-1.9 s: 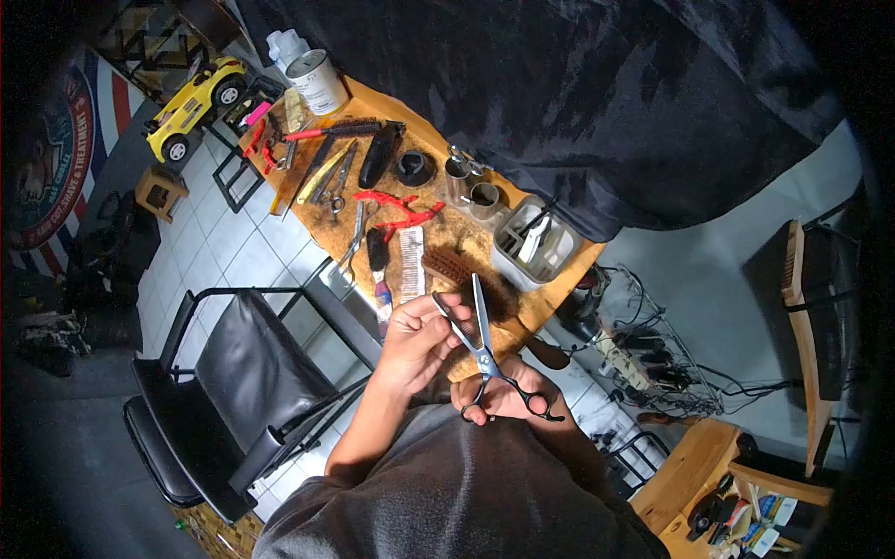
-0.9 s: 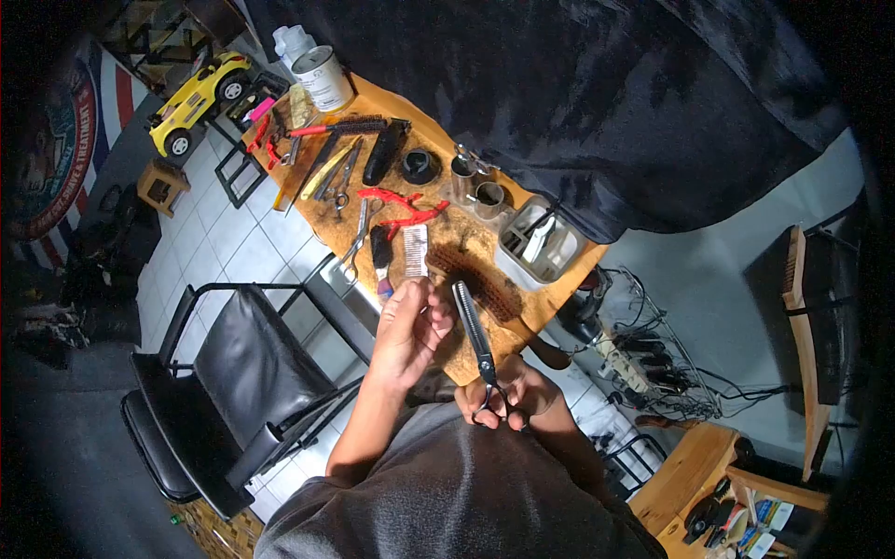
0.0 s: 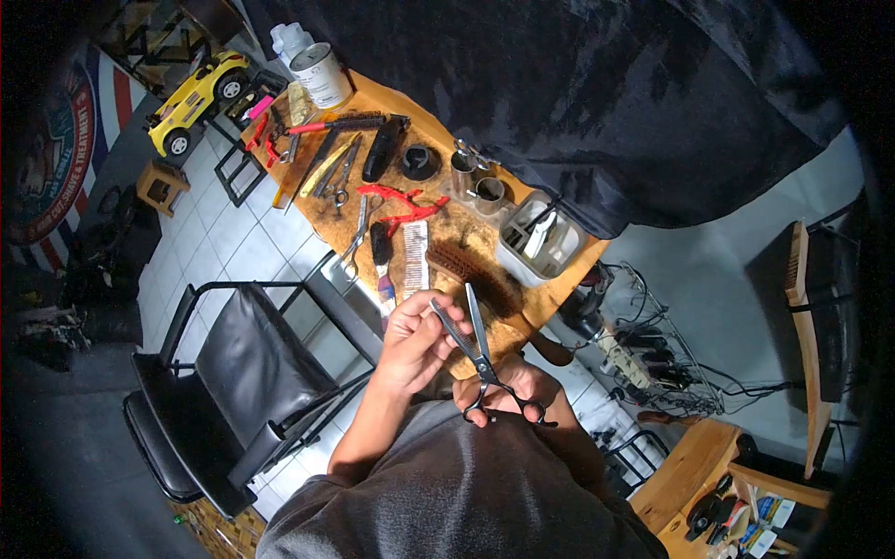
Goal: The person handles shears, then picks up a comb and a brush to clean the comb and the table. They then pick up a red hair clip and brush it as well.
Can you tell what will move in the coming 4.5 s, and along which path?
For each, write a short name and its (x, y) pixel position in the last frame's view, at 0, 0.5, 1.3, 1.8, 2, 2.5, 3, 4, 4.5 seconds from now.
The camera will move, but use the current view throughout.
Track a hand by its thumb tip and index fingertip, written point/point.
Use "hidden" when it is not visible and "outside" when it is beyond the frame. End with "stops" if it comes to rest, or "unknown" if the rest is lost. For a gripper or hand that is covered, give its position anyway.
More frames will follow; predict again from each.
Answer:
black and silver thinning shears: (484, 368) (481, 363) (480, 365) (485, 372) (487, 373) (481, 375) (480, 375) (503, 341) (498, 353)
left hand: (424, 318)/(443, 298) (420, 307)/(441, 291) (418, 304)/(438, 295) (477, 330)/(477, 314) (471, 325)/(474, 312) (454, 305)/(463, 295) (451, 292)/(464, 279) (441, 296)/(464, 272) (444, 306)/(461, 287)
right hand: (540, 418)/(460, 404) (536, 417)/(459, 401) (539, 413)/(458, 403) (559, 388)/(499, 411) (565, 386)/(465, 420) (555, 395)/(457, 420) (552, 398)/(453, 420) (551, 402)/(486, 373) (557, 401)/(470, 388)

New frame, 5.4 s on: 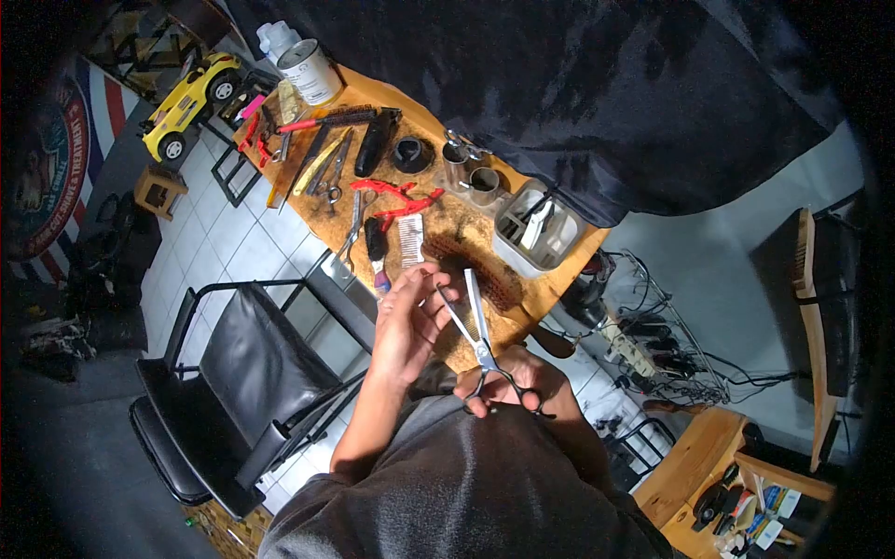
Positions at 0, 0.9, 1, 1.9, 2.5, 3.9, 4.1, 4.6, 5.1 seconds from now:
black and silver thinning shears: (484, 354) (471, 313) (471, 313) (454, 334) (471, 310) (566, 331) (607, 319) (625, 260) (585, 245)
left hand: (415, 275)/(432, 269) (426, 300)/(428, 281) (423, 297)/(424, 281) (406, 290)/(416, 280) (395, 273)/(409, 262) (552, 293)/(565, 306) (552, 316)/(559, 320) (494, 245)/(496, 233) (495, 233)/(498, 216)
right hand: (532, 409)/(462, 384) (486, 352)/(496, 298) (488, 353)/(498, 298) (481, 372)/(481, 316) (507, 350)/(507, 307) (565, 351)/(579, 320) (624, 332)/(627, 307) (640, 278)/(648, 270) (591, 263)/(601, 233)

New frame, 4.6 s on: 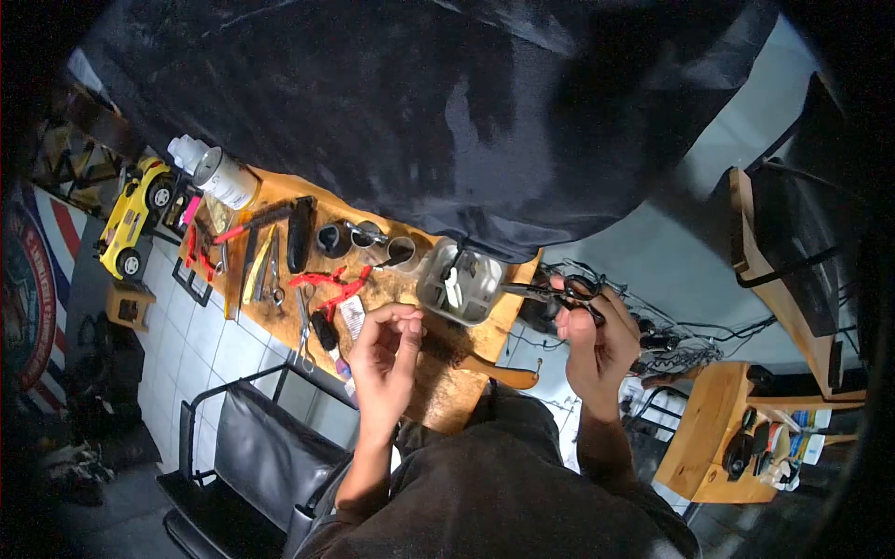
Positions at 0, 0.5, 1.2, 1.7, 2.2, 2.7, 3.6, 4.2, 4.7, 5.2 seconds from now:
black and silver thinning shears: (547, 293) (496, 300) (418, 285) (425, 289) (425, 286) (419, 276) (422, 267) stops
white comb: (354, 316) (354, 316) (354, 316) (354, 316) (354, 316) (354, 316) (354, 316) (338, 412) (302, 433) (234, 468)
wooden brush with brown bristles: (453, 354) (453, 354) hidden hidden hidden hidden (445, 352) (435, 369) (433, 376) (349, 459)
left hand: (414, 324)/(413, 312) (410, 314)/(409, 297) (436, 321)/(404, 282) (436, 319)/(402, 267) (431, 320)/(412, 269) (423, 309)/(397, 267) (418, 397)/(412, 383) (390, 424)/(391, 428) (378, 425)/(391, 434) (320, 454)/(334, 457)
right hand: (559, 315)/(570, 300) (498, 325)/(502, 292) (432, 311)/(436, 284) (435, 316)/(441, 291) (432, 328)/(434, 294) (436, 340)/(440, 292) (475, 381)/(479, 360) (472, 411)/(475, 394) (456, 425)/(465, 406) (376, 489)/(404, 479)

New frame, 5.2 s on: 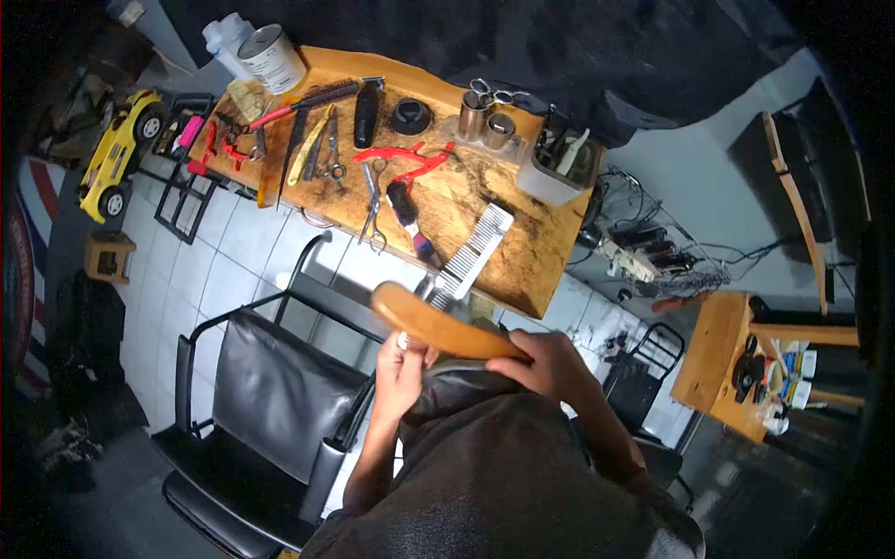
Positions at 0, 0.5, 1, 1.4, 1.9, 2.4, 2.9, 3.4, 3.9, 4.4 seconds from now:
white comb: (457, 275) (450, 289) (478, 291) (497, 284) (500, 294) (467, 322) (451, 347) (459, 354) (553, 347) (607, 261)
wooden brush with brown bristles: (456, 335) (529, 268) (576, 267) (499, 315) (515, 321) (569, 297) (577, 299) (551, 332) (648, 318) (683, 262)
left hand: (417, 335)/(430, 341) (410, 327)/(421, 336) (426, 329)/(435, 339) (434, 333)/(443, 340) (437, 338)/(444, 346) (412, 354)/(421, 358) (396, 378)/(400, 386) (409, 386)/(415, 390) (491, 350)/(491, 356) (525, 271)/(522, 266)
right hand: (496, 365)/(518, 353) (544, 326)/(565, 292) (580, 311)/(600, 279) (518, 355)/(524, 315) (536, 366)/(541, 326) (574, 336)/(590, 305) (578, 332)/(596, 311) (556, 374)/(572, 341) (613, 338)/(625, 330) (654, 272)/(659, 273)

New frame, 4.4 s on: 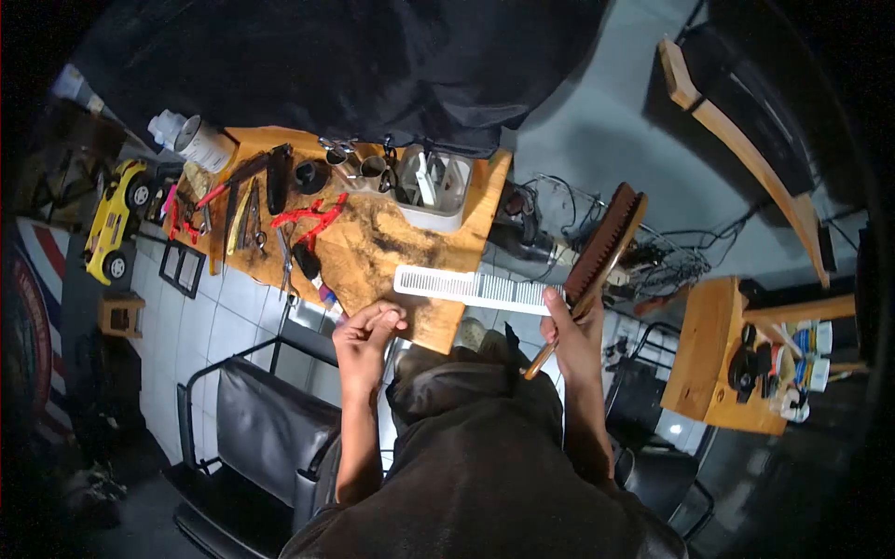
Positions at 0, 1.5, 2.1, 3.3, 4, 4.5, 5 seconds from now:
white comb: (480, 289) (311, 342) (304, 322) (303, 265) (311, 284) (274, 265) (301, 287)
wooden brush with brown bristles: (594, 270) (360, 253) (355, 226) (296, 298) (291, 259) (305, 344) (294, 230)
left hand: (395, 312)/(395, 307) (288, 355)/(324, 348) (283, 338)/(319, 335) (282, 291)/(303, 273) (292, 308)/(311, 277) (275, 295)/(283, 270) (307, 318)/(298, 283)
right hand: (551, 290)/(565, 288) (383, 289)/(382, 255) (373, 260)/(374, 225) (340, 324)/(302, 300) (320, 287)/(298, 254) (334, 361)/(310, 323) (317, 265)/(304, 223)

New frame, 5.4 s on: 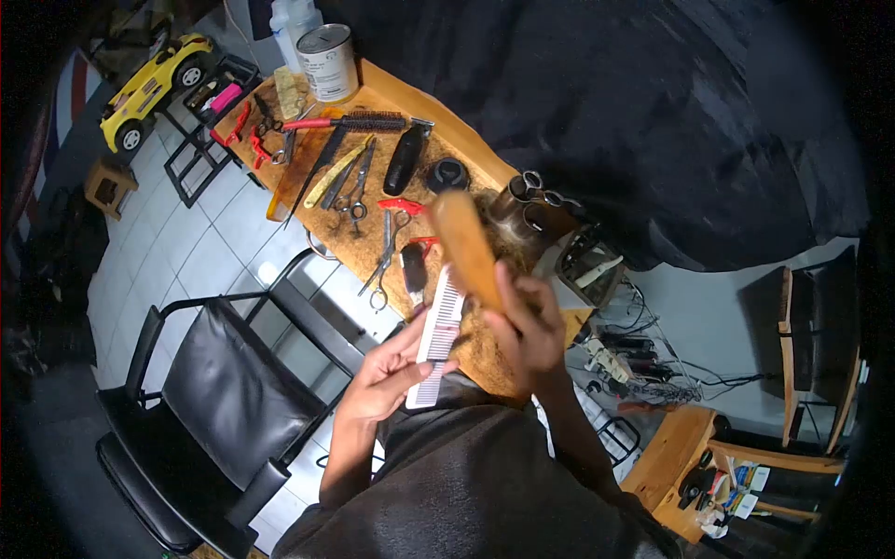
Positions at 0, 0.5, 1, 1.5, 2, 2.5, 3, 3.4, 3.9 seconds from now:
white comb: (439, 333) (418, 291) (424, 308) (454, 332) (418, 304) (417, 298) (433, 317) (380, 287) (387, 271)
wooden brush with brown bristles: (475, 266) (430, 344) (497, 271) (520, 234) (444, 304) (462, 308) (511, 232) (444, 302) (445, 314)
left hand: (432, 370)/(435, 307) (408, 319)/(420, 290) (423, 327)/(423, 290) (453, 364)/(467, 329) (412, 317)/(431, 293) (428, 324)/(427, 288) (437, 345)/(426, 296) (400, 322)/(404, 284) (429, 327)/(430, 294)
right hand: (485, 316)/(498, 273) (460, 387)/(452, 341) (509, 319)/(520, 270) (519, 285)/(542, 239) (462, 350)/(467, 300) (479, 357)/(487, 310) (515, 282)/(534, 230) (460, 350)/(465, 303) (462, 362)/(466, 318)

